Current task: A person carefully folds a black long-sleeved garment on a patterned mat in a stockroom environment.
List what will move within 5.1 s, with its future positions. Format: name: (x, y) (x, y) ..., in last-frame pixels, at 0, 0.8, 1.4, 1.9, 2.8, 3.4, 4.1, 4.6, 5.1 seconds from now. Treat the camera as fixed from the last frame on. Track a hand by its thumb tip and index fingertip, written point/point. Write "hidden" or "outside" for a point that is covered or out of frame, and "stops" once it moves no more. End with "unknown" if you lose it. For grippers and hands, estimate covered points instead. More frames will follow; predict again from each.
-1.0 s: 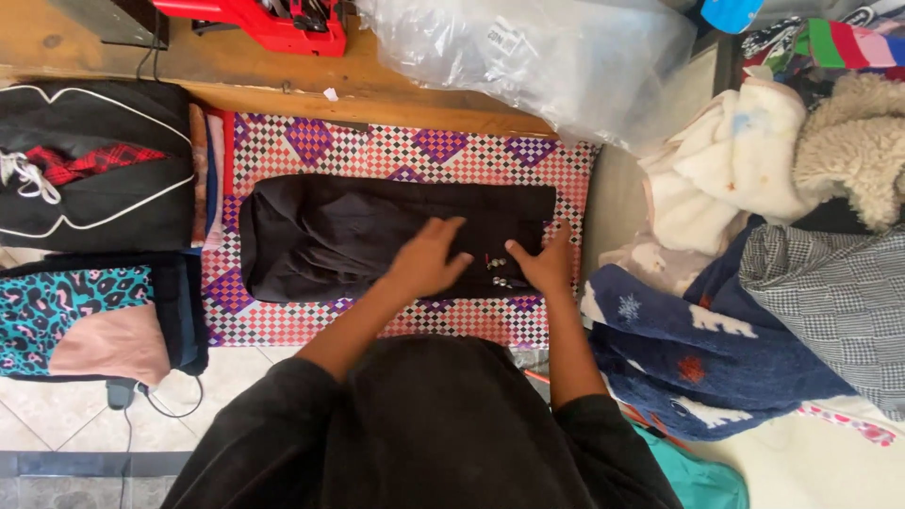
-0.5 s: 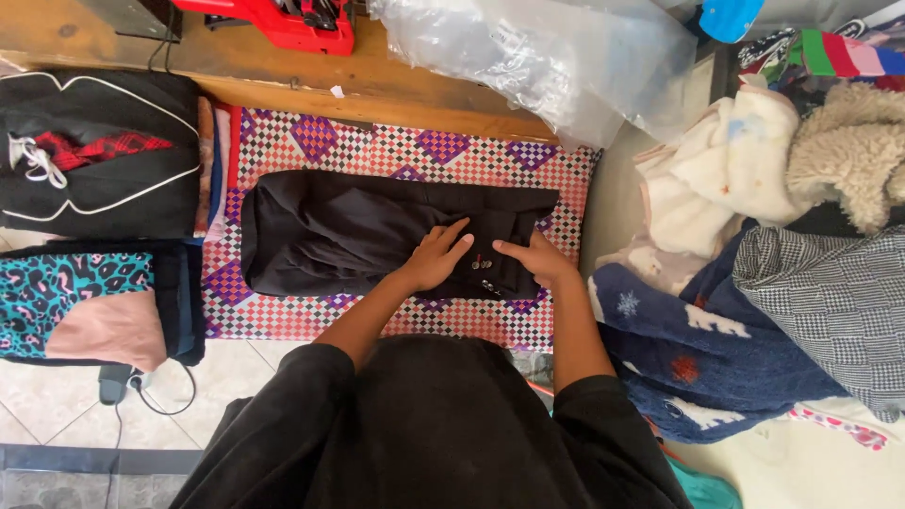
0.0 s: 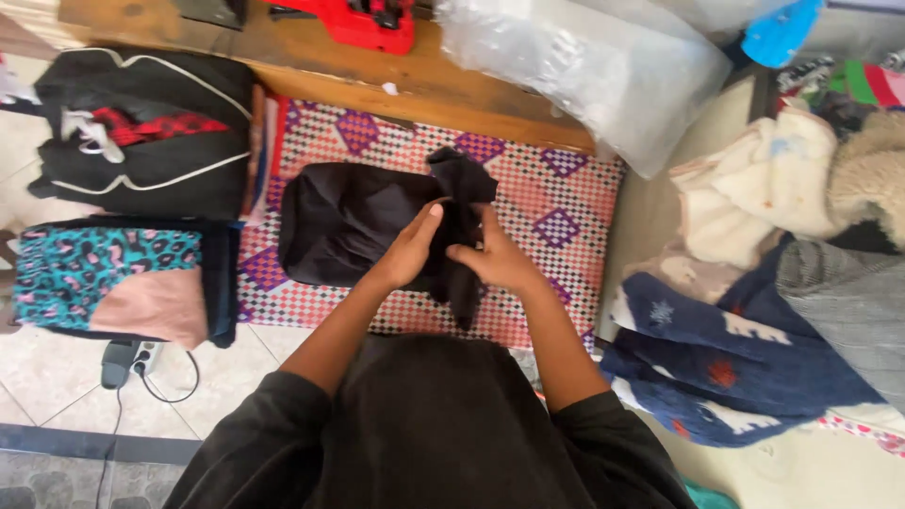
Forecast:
black blazer: (385, 226) (346, 220) (427, 227) (427, 227) (436, 224) stops
left hand: (447, 189)/(441, 195) (323, 212)/(336, 200) (394, 188)/(391, 162) (395, 182)/(397, 174) (372, 258)/(367, 254) (371, 270)/(360, 268) (369, 279)/(360, 253) (437, 239)/(443, 206) (431, 247)/(443, 233)
right hand: (447, 249)/(461, 208) (392, 210)/(392, 170) (484, 250)/(501, 258) (476, 203)/(493, 209) (461, 260)/(467, 262) (477, 273)/(477, 279) (468, 269)/(486, 273) (447, 232)/(468, 203) (469, 237)/(499, 236)

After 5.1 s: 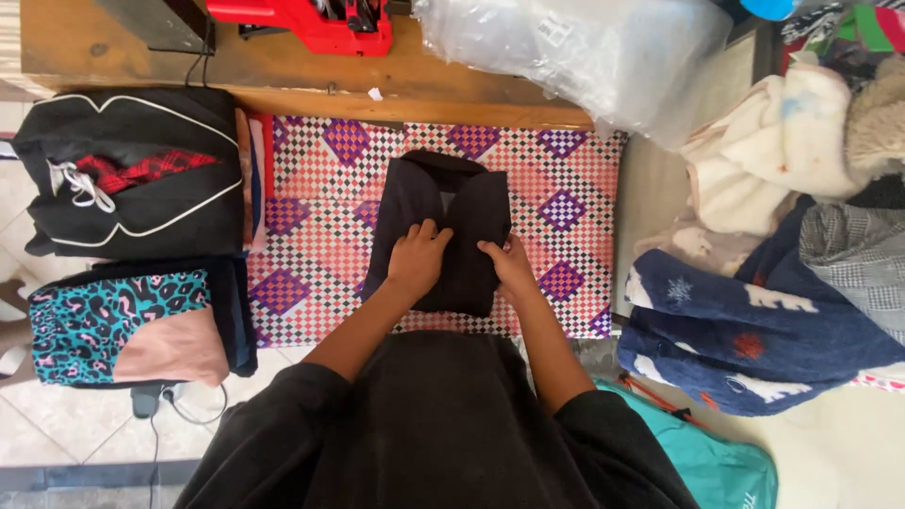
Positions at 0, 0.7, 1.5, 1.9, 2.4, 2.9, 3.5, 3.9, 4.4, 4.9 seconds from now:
black blazer: (441, 232) (449, 245) (446, 238) (448, 238) (450, 239) (447, 239) (409, 238) (95, 200) (46, 175) (4, 172)
left hand: (438, 251)/(448, 236) (382, 233)/(379, 238) (394, 202)/(388, 203) (391, 238)/(389, 239) (413, 243)/(397, 211) (425, 245)/(423, 218) (374, 266)/(350, 235) (116, 275)/(86, 259) (64, 240)/(8, 240) (6, 200)/outside
right hand: (475, 238)/(504, 230) (410, 274)/(411, 250) (502, 210)/(502, 212) (509, 236)/(508, 243) (500, 241)/(514, 217) (460, 244)/(472, 212) (449, 250)/(458, 213) (161, 144)/(97, 98) (67, 103)/(7, 80) (52, 102)/(43, 86)

